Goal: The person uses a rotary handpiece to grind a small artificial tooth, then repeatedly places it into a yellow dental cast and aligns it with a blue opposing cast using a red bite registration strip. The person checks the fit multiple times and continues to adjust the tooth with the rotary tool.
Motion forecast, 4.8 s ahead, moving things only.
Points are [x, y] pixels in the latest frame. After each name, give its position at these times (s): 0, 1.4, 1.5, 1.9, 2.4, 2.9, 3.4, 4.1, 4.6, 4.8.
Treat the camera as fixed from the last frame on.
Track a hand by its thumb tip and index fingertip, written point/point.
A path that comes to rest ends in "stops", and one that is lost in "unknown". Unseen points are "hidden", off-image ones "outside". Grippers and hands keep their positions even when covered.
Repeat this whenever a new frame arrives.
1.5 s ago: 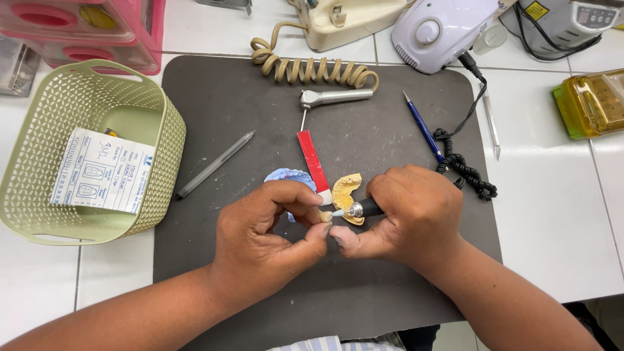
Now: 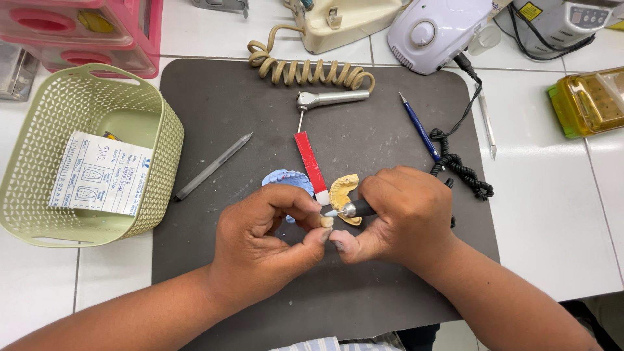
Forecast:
black rotary handpiece: [365, 209] [397, 148] [365, 140] [390, 218] [423, 225] [424, 230] [413, 124] [620, 196] stops
small artificial tooth: [326, 221] [336, 175] [312, 167] [326, 228] [342, 232] [326, 243] [328, 189] [329, 249] stops
left hand: [323, 235]/[314, 210] [332, 187]/[320, 143] [325, 182]/[310, 137] [334, 250]/[319, 210] [342, 255]/[326, 213] [323, 276]/[300, 236] [327, 203]/[326, 187] unknown
right hand: [321, 242]/[372, 204] [329, 199]/[400, 160] [313, 195]/[386, 154] [318, 265]/[394, 206] [333, 267]/[424, 215] [319, 291]/[421, 213] [395, 130]/[400, 111] [428, 125]/[416, 81] outside outside

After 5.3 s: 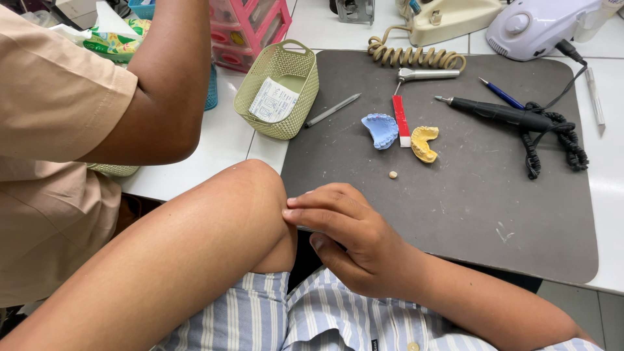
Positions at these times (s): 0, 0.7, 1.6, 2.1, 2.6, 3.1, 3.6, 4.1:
left hand: [215, 178]/[205, 169] [236, 193]/[225, 183] outside/[314, 325] unknown
right hand: [324, 241]/[294, 222] [344, 162]/[332, 129] [378, 117]/[346, 99] [391, 121]/[371, 112] [455, 58]/[452, 57] [436, 178]/[433, 118] [435, 175]/[430, 126] [422, 169]/[421, 128]

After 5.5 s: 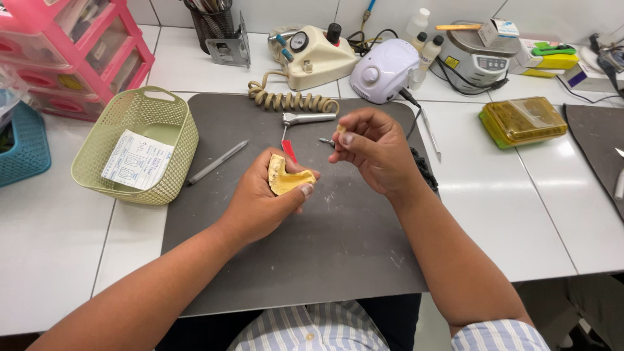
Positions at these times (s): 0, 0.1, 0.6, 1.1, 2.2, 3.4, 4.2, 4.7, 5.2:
small artificial tooth: [340, 130] [331, 141] [314, 181] [309, 194] [314, 200] [309, 204] [307, 203] [303, 206] [302, 201]
yellow dental cast: [286, 179] [287, 177] [303, 195] [303, 194] [308, 197] [297, 212] [294, 214] stops
left hand: [306, 189]/[295, 174] [299, 188]/[297, 171] [289, 191]/[309, 190] [303, 211]/[303, 196] [315, 222]/[313, 195] [284, 204]/[320, 199] [278, 200]/[318, 211] [271, 191]/[310, 210] [278, 198]/[313, 210]
right hand: [348, 136]/[346, 125] [341, 141]/[339, 134] [325, 186]/[322, 175] [318, 208]/[315, 195] [326, 204]/[326, 196] [306, 222]/[312, 203] [309, 217]/[311, 202] [307, 209]/[308, 193] [304, 209]/[307, 196]

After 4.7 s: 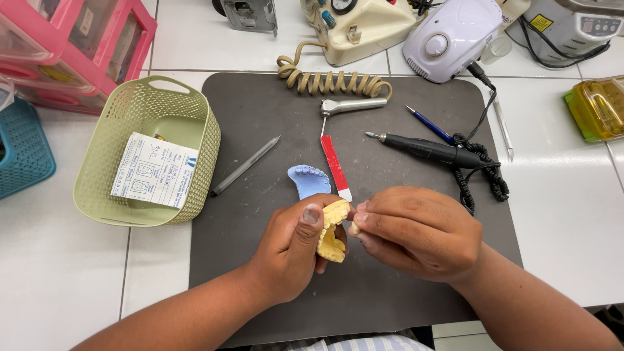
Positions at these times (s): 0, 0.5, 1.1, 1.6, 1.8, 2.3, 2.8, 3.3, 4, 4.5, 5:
small artificial tooth: [354, 229] [350, 218] [348, 215] [356, 221] [359, 221] [363, 230] [363, 226] [367, 234] [349, 210] [346, 210] [348, 217]
yellow dental cast: [332, 230] [336, 232] [340, 223] [344, 227] [346, 227] [353, 234] [353, 232] [357, 238] [347, 229] [333, 238] [352, 246]
left hand: [313, 206]/[353, 218] [322, 218]/[357, 218] [342, 238]/[350, 196] [349, 250]/[357, 195] [351, 248]/[359, 197] [355, 253]/[367, 199] [358, 251]/[365, 194] [361, 261]/[372, 201] [322, 212]/[364, 209] [305, 191]/[361, 225] [313, 216]/[362, 228]
right hand: [355, 227]/[360, 212] [350, 225]/[356, 212] [365, 223]/[356, 207] [367, 228]/[363, 211] [368, 228]/[372, 211] [372, 235]/[381, 214] [375, 225]/[385, 208] [379, 234]/[389, 214] [356, 220]/[369, 203] [365, 223]/[367, 208] [361, 228]/[365, 213]

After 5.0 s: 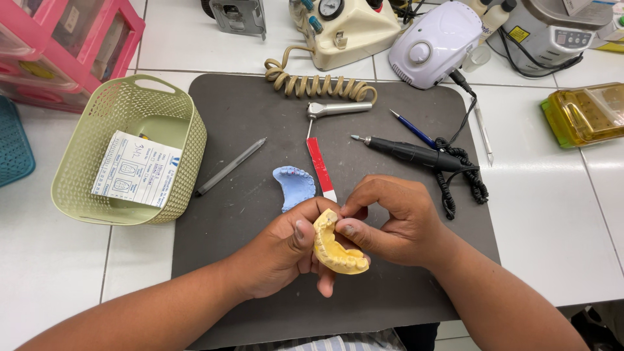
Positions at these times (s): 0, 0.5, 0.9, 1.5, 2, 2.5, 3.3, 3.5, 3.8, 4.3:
small artificial tooth: [331, 218] [282, 195] [249, 126] hidden hidden hidden hidden hidden hidden hidden
yellow dental cast: [334, 247] [292, 223] [265, 143] [287, 129] [296, 152] [296, 147] [299, 157] [305, 161] [307, 162] [309, 150]
red bite registration strip: [321, 168] [321, 168] [321, 168] [334, 138] [382, 102] [377, 127] [368, 134] [367, 137] [369, 136] [372, 139]
left hand: [296, 217]/[346, 230] [242, 218]/[292, 184] [211, 127]/[260, 110] [245, 100]/[285, 102] [284, 138]/[300, 136] [278, 134]/[299, 126] [281, 143]/[307, 134] [287, 148]/[315, 143] [291, 150]/[316, 145] [302, 153]/[318, 131]
right hand: [344, 230]/[349, 215] [341, 195]/[347, 184] [323, 203]/[330, 172] [361, 134]/[361, 128] [385, 116]/[390, 110] [388, 110]/[390, 105] [381, 123]/[385, 122] [382, 126]/[385, 120] [380, 122]/[387, 117] [385, 124]/[388, 120]

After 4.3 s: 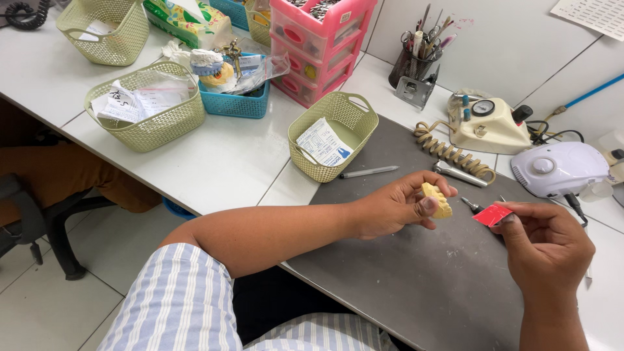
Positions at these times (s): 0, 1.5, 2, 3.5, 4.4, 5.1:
yellow dental cast: [437, 201] [430, 222] [426, 236] [403, 199] [405, 236] [404, 253]
blue dental cast: [421, 209] [421, 209] [421, 209] [421, 209] [570, 228] [551, 237]
red bite registration strip: [492, 215] [459, 219] [464, 227] [434, 176] [444, 227] [446, 253]
left hand: [435, 199]/[447, 192] [421, 196]/[442, 217] [421, 223]/[439, 228] [395, 175]/[420, 175] [404, 213]/[433, 238] [408, 231]/[433, 264]
right hand: [505, 212]/[508, 211] [488, 232]/[498, 226] [486, 240]/[500, 238] [399, 237]/[408, 193] [542, 249]/[566, 205] [515, 264]/[529, 201]

